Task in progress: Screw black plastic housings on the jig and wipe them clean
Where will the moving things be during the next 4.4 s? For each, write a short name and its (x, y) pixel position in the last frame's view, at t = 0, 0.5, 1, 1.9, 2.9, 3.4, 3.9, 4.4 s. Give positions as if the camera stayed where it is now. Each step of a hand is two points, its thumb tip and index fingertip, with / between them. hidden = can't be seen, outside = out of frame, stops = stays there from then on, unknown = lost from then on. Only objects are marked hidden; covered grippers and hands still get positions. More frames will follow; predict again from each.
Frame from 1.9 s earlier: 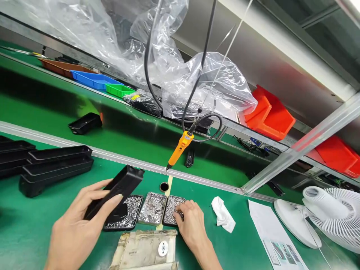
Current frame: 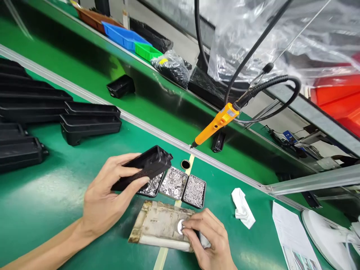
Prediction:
black plastic housing: (142, 169) (172, 205) (188, 222) (184, 228) stops
left hand: (145, 175)/(143, 175) (160, 197)/(164, 173) (180, 227)/(182, 182) (168, 240)/(178, 206) (170, 236)/(184, 208) (179, 189)/(175, 192) (179, 177)/(173, 183) (184, 179)/(177, 187)

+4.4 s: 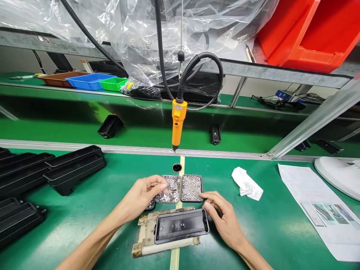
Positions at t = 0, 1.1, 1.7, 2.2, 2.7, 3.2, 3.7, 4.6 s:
orange electric screwdriver: (178, 123) (178, 123) (178, 123) (178, 123) (183, 136) (223, 160) (197, 168) (184, 171)
small metal washer: (165, 189) (182, 225) stops
left hand: (167, 182)/(166, 191) (171, 253)/(184, 224) (146, 196)/(149, 195) (144, 196)/(148, 199) (143, 195)/(146, 199) (167, 201)/(170, 204) (165, 210)/(168, 203) (167, 212)/(168, 193)
right hand: (207, 202)/(200, 194) (205, 203)/(199, 197) (209, 202)/(203, 194) (189, 153)/(194, 143) (173, 138)/(179, 127) (208, 147)/(200, 153) (182, 160)/(177, 166) (163, 168)/(161, 171)

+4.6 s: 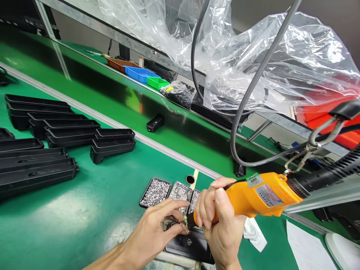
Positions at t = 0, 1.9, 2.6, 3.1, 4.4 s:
orange electric screwdriver: (247, 199) (217, 158) (215, 157) (214, 158) (248, 221)
left hand: (180, 221)/(190, 203) (192, 244)/(195, 224) (193, 247)/(193, 223) (193, 257)/(196, 226) (187, 260)/(192, 232)
right hand: (219, 185)/(216, 187) (206, 150)/(207, 155) (204, 150)/(205, 155) (202, 151)/(204, 156) (221, 204)/(217, 206)

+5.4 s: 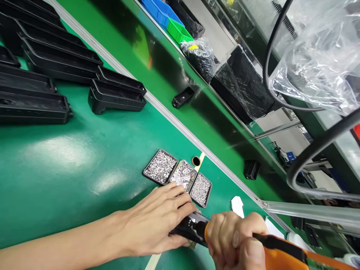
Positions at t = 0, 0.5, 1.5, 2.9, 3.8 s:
black plastic housing: (190, 227) (191, 226) hidden (190, 197) (191, 196)
orange electric screwdriver: (264, 251) outside (286, 148) stops
white wiping cloth: (237, 206) (237, 206) (252, 216) (195, 203) (203, 192)
right hand: (251, 231)/(239, 247) (250, 234)/(239, 244) (254, 214)/(251, 214) (208, 219)/(198, 215) (205, 214)/(199, 218)

